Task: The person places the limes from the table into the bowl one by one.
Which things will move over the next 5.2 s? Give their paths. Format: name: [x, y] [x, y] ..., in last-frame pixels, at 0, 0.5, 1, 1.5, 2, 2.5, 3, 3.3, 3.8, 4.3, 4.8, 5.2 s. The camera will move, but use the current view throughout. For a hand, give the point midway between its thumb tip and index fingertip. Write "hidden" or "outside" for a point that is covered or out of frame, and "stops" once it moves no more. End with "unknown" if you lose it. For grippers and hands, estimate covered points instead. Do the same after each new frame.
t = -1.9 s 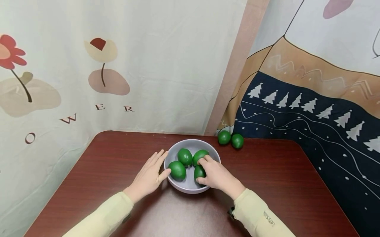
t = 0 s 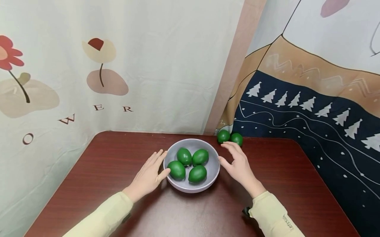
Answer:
right hand: [215, 152] [227, 145] [233, 144] [235, 142] [236, 140] [235, 139] [233, 138] [233, 139] [234, 139] [235, 138] [232, 137] [228, 137]

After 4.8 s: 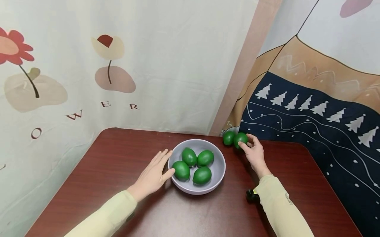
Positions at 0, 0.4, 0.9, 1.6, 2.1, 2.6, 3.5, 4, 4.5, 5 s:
green lime: [240, 141] [237, 140] [231, 141] [224, 143] [217, 148] [211, 152] [201, 161] [197, 164] [194, 167] [194, 168]
right hand: [238, 138] [234, 138] [230, 139] [220, 141] [214, 146] [208, 150] [195, 159] [191, 163] [188, 165] [189, 165]

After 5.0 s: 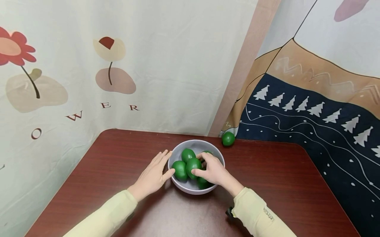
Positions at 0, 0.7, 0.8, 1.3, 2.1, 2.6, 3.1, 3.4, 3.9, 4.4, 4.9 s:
right hand: [189, 165] [194, 163] [195, 160] [208, 149] [223, 142] [228, 140] [228, 138] stops

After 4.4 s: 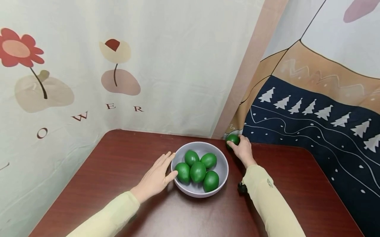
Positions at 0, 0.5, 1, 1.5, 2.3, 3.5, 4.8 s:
green lime: [233, 140] [233, 140] [234, 142] [234, 142] [229, 144] [220, 153] [208, 171]
right hand: [229, 139] [229, 140] [229, 140] [230, 140] [225, 143] [215, 153] [203, 170]

